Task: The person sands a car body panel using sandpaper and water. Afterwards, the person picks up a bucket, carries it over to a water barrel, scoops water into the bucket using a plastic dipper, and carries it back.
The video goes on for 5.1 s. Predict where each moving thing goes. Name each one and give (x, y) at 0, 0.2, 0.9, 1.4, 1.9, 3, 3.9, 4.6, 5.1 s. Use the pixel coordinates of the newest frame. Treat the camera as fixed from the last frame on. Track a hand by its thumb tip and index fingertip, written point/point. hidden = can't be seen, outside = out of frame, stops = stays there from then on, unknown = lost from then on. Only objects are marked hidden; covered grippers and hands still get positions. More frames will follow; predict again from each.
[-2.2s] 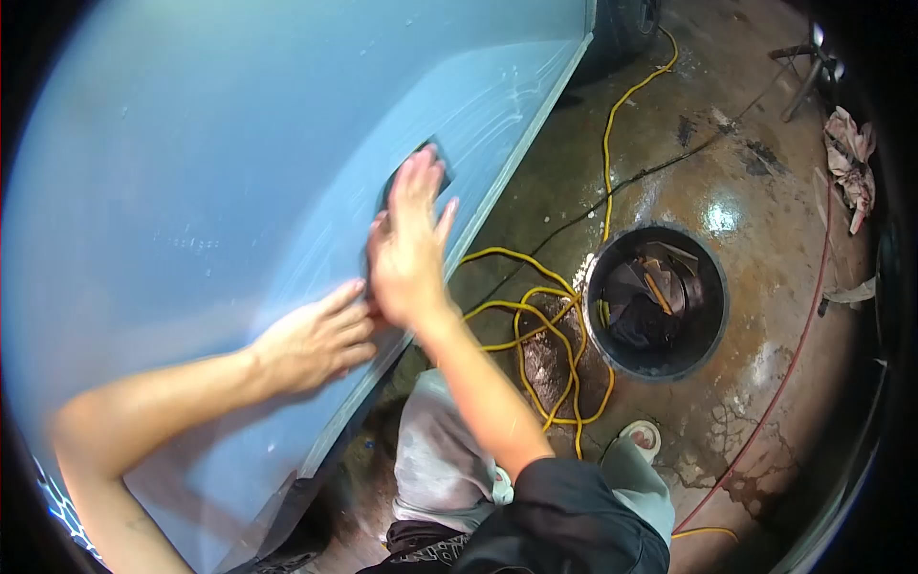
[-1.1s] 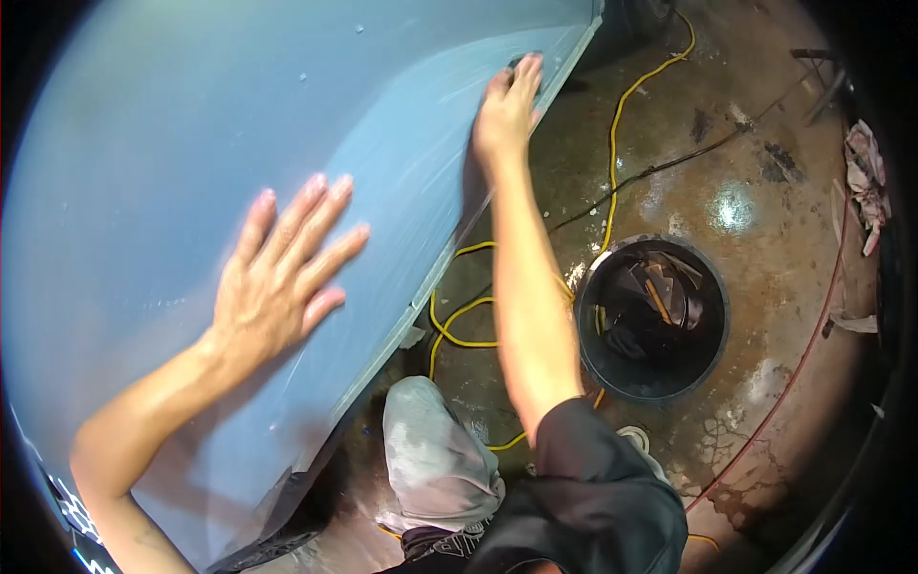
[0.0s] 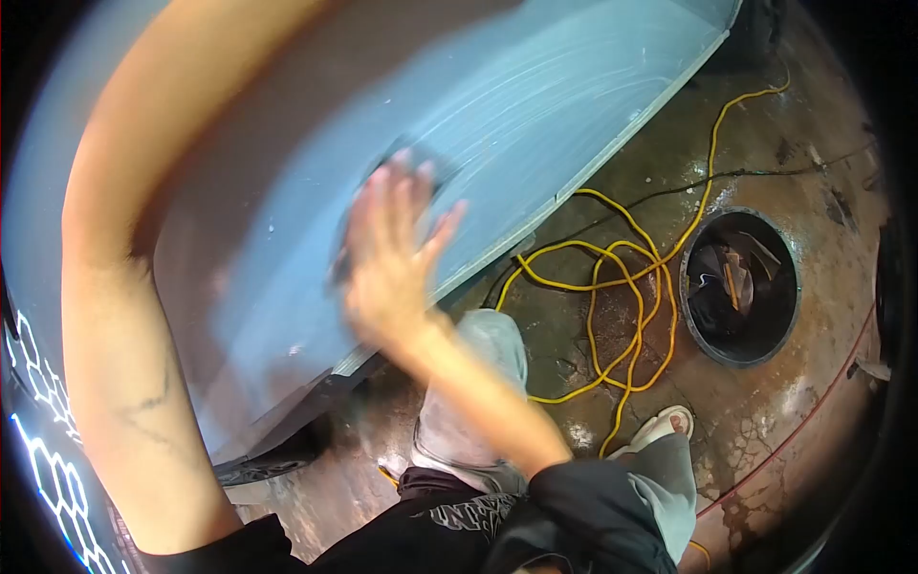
black sandpaper wrapped on a sanding block: (462, 169) (405, 212) (641, 68) (619, 58) (727, 88) (693, 333) hidden (617, 181) (620, 204)
black wet cloth: (714, 306) (714, 306) (714, 306) (714, 306) hidden hidden (751, 284) (416, 219) (306, 268)

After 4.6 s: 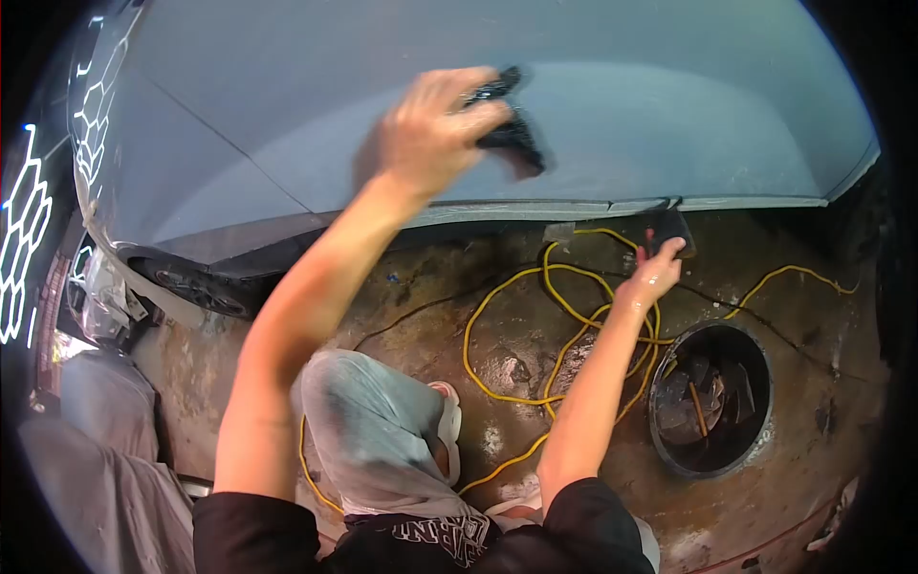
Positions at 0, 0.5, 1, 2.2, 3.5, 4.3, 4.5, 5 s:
black sandpaper wrapped on a sanding block: (666, 232) (656, 257) (692, 270) (760, 297) (787, 303) (813, 349) stops
black wet cloth: (505, 122) (398, 104) hidden (693, 180) (775, 190) (768, 161) (809, 158) (778, 245)
left hand: (473, 131)/(499, 114) (398, 124)/(410, 105) (782, 149)/(785, 148) (708, 227)/(717, 228) (780, 231)/(782, 233) (765, 181)/(778, 184) (818, 199)/(818, 197) (776, 257)/(787, 250)
right hand: (680, 236)/(669, 229) (667, 264)/(652, 255) (700, 266)/(684, 258) (766, 293)/(754, 285) (786, 291)/(783, 300) (811, 340)/(807, 350) stops

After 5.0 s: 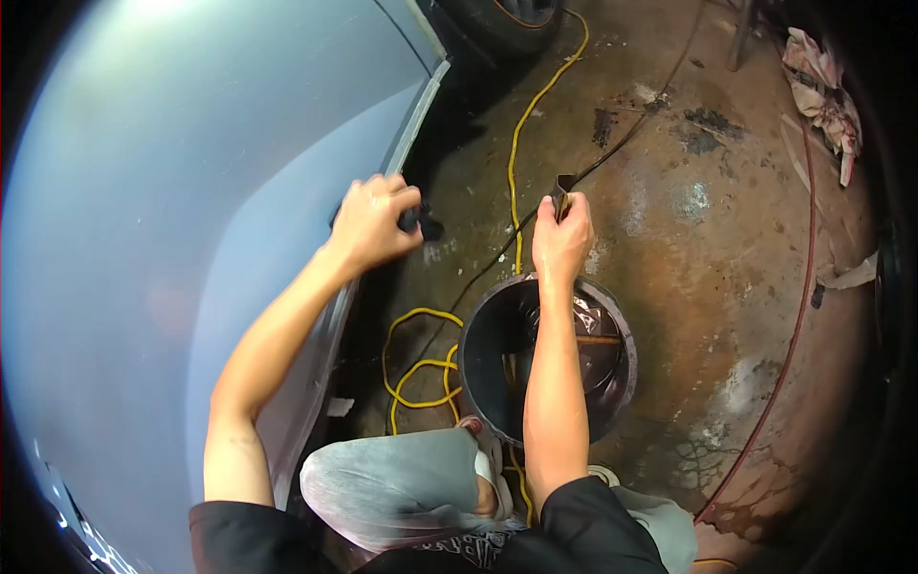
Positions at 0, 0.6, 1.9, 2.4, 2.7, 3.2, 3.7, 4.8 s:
black sandpaper wrapped on a sanding block: (562, 195) (483, 325) hidden (358, 282) (378, 310) (335, 384) (300, 449) hidden
black wet cloth: (406, 220) hidden (360, 282) (199, 501) (230, 530) (327, 437) (272, 502) (379, 493)
left hand: (414, 231)/(413, 210) (529, 383)/(527, 361) (387, 301)/(354, 289) (213, 505)/(195, 495) (244, 530)/(230, 528) (350, 459)/(306, 409) (265, 499)/(251, 484) (383, 500)/(382, 451)
right hand: (546, 199)/(558, 207) (478, 336)/(478, 306) (425, 210)/(411, 210) (354, 281)/(351, 273) (375, 314)/(375, 300) (375, 388)/(353, 368) (297, 451)/(293, 424) (442, 448)/(436, 418)

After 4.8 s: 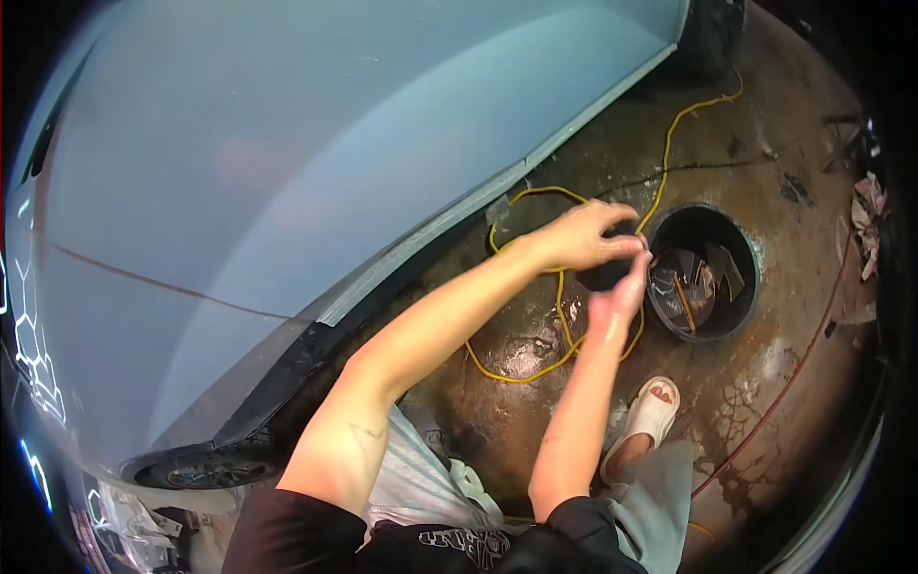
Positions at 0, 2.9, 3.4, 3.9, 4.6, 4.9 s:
black sandpaper wrapped on a sanding block: hidden hidden hidden (416, 135) (353, 175) (368, 142)

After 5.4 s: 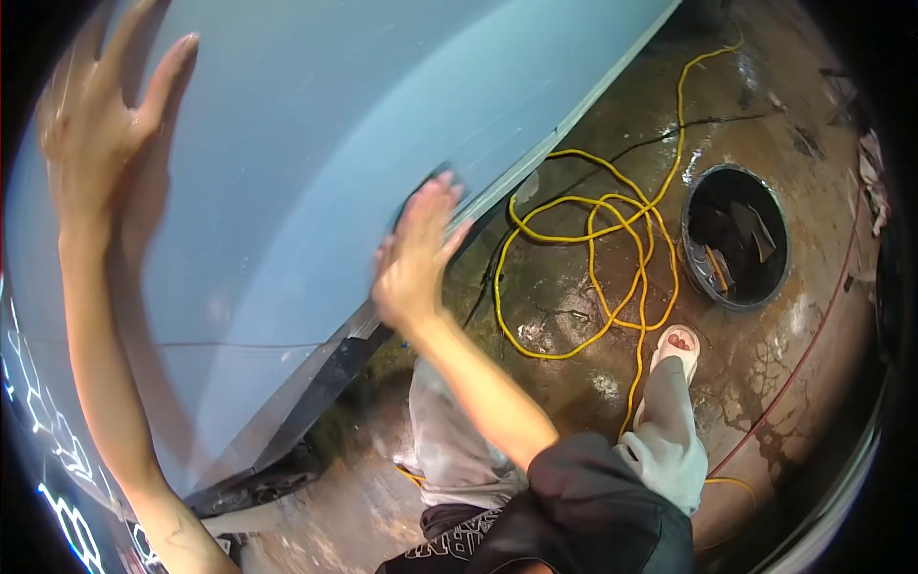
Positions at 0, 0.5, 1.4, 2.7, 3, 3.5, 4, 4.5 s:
black sandpaper wrapped on a sanding block: (427, 198) (329, 272) (453, 171) (556, 30) (320, 283) (438, 176) (500, 51) (559, 15)
left hand: (190, 34)/outside (167, 41)/outside (176, 36)/outside (179, 33)/outside unknown
right hand: (384, 243)/(424, 188) (323, 311)/(317, 261) (404, 205)/(457, 155) (510, 41)/(542, 17) (336, 302)/(313, 250) (416, 188)/(469, 131) (424, 114)/(462, 54) (515, 39)/(556, 8)

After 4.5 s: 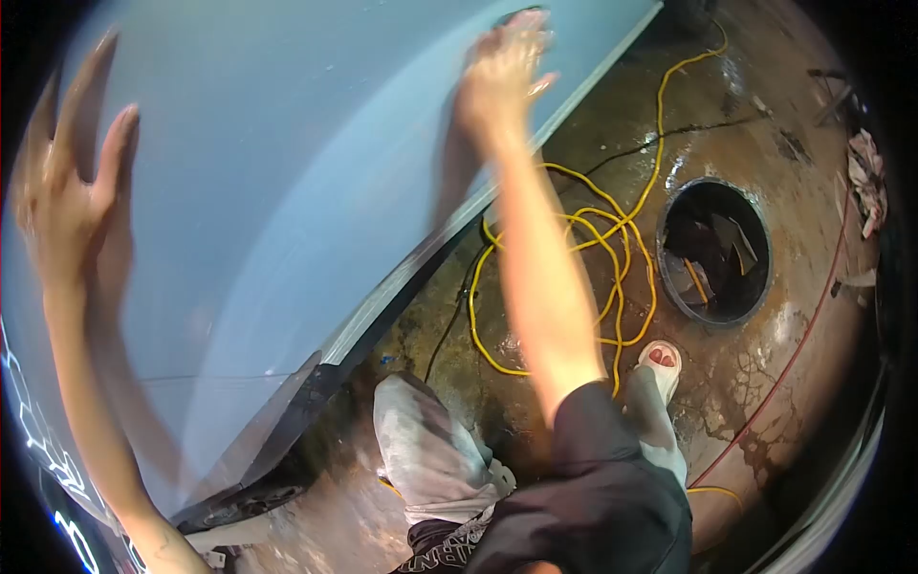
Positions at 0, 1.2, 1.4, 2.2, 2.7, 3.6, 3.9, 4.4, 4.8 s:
black sandpaper wrapped on a sanding block: (519, 32) (449, 102) (420, 151) (566, 16) (487, 55) (588, 10) (496, 61) (486, 83) (516, 75)
left hand: (114, 113)/(108, 51) (114, 105)/(115, 37) (120, 99)/(121, 22) unknown
right hand: (472, 62)/(517, 24) (387, 155)/(443, 97) (392, 186)/(427, 122) (525, 38)/(552, 11) (461, 104)/(471, 53) (548, 22)/(575, 7) (462, 112)/(485, 60) (452, 134)/(478, 79) (487, 82)/(531, 54)

